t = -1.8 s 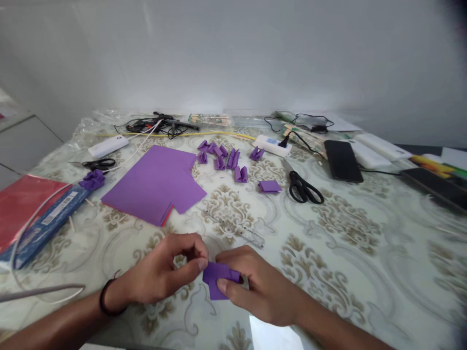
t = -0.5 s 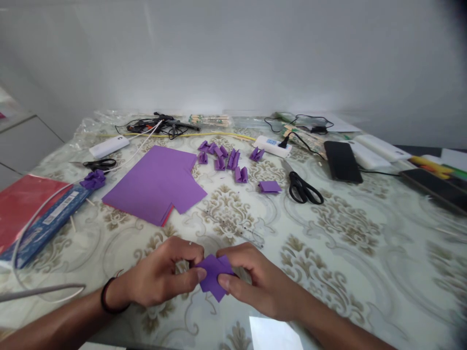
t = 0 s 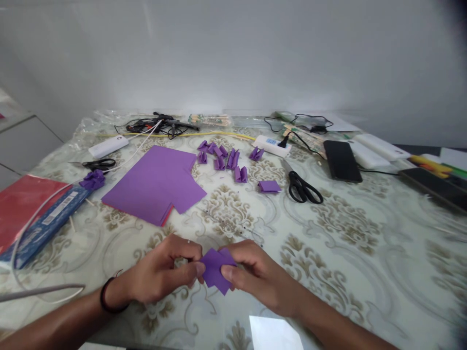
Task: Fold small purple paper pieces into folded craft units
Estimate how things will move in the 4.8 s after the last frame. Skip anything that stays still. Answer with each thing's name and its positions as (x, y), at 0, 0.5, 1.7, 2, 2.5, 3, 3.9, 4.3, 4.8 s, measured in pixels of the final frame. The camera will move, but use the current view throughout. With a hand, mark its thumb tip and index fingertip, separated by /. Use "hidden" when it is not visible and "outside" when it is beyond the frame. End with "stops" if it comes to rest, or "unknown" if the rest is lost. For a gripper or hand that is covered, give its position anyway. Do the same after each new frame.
small folded purple paper: (217, 269) (217, 267) (213, 260) stops
left hand: (208, 265)/(188, 287) (205, 262)/(189, 288) (199, 253)/(182, 277) (201, 251)/(183, 276) (199, 251)/(183, 275) (200, 250)/(185, 274) (201, 252)/(188, 275) (204, 255)/(188, 276) (204, 255)/(189, 277)
right hand: (217, 271)/(230, 291) (217, 273)/(230, 292) (217, 263)/(232, 290) (217, 260)/(232, 288) (218, 257)/(231, 284) (219, 256)/(230, 286) (214, 258)/(227, 287) stops

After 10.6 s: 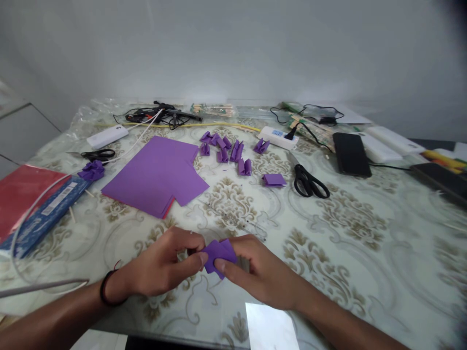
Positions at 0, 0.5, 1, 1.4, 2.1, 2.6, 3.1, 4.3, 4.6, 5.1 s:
small folded purple paper: (219, 257) (219, 257) (219, 253) (217, 247) (217, 246) (216, 245) (217, 247) (221, 251) stops
left hand: (211, 253)/(188, 271) (211, 254)/(188, 270) (208, 249)/(192, 267) (204, 238)/(195, 258) (203, 235)/(196, 255) (203, 233)/(195, 255) (205, 236)/(195, 256) (207, 241)/(197, 260) stops
right hand: (212, 265)/(225, 278) (213, 265)/(226, 280) (212, 261)/(226, 277) (212, 257)/(222, 276) stops

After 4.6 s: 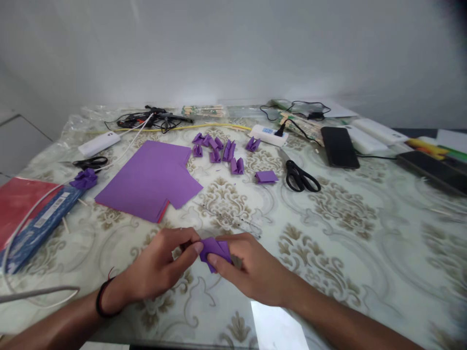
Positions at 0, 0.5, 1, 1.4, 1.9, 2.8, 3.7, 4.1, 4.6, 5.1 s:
left hand: (202, 243)/(193, 262) (201, 243)/(195, 262) (201, 243)/(196, 262) (201, 243)/(195, 262) (201, 242)/(196, 261) (201, 242)/(195, 261) (199, 242)/(198, 257) (195, 241)/(198, 247) (203, 245)/(202, 253) (202, 251)/(194, 265)
right hand: (207, 258)/(218, 276) (207, 257)/(220, 276) (207, 258)/(222, 277) (207, 256)/(221, 276) (207, 256)/(222, 276) (207, 256)/(223, 275) (207, 255)/(224, 274) (206, 254)/(219, 275) (208, 248)/(222, 263) (210, 249)/(235, 263)

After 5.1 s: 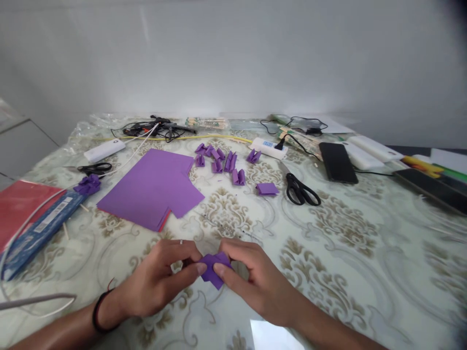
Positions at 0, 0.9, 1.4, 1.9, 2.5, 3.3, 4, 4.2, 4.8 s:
small folded purple paper: (215, 268) (209, 260) (209, 272) (208, 251) (206, 244) (211, 269) (207, 255) stops
left hand: (203, 263)/(195, 277) (204, 260)/(193, 275) (206, 271)/(193, 287) (199, 247)/(184, 269) (197, 240)/(182, 257) (205, 272)/(197, 282) (203, 250)/(187, 266) stops
right hand: (212, 261)/(236, 277) (210, 255)/(228, 273) (210, 270)/(219, 277) (215, 245)/(222, 256) (216, 241)/(220, 251) (210, 270)/(224, 278) (212, 253)/(228, 266) stops

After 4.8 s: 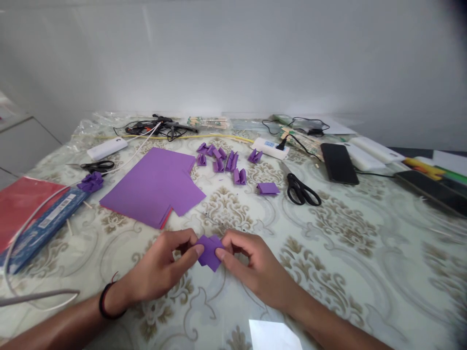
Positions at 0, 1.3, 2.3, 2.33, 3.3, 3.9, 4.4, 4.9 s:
small folded purple paper: (209, 252) (211, 260) (208, 243) (208, 244) (206, 258) (216, 260) (213, 262) (214, 256)
left hand: (203, 244)/(187, 263) (204, 263)/(204, 266) (196, 239)/(192, 245) (197, 238)/(192, 245) (199, 238)/(195, 254) (212, 257)/(208, 259) (208, 253)/(205, 264) (208, 254)/(209, 257)
right hand: (216, 248)/(232, 265) (220, 263)/(228, 269) (216, 260)/(210, 223) (216, 261)/(209, 223) (216, 265)/(205, 246) (215, 256)/(220, 260) (213, 257)/(211, 251) (215, 257)/(211, 241)

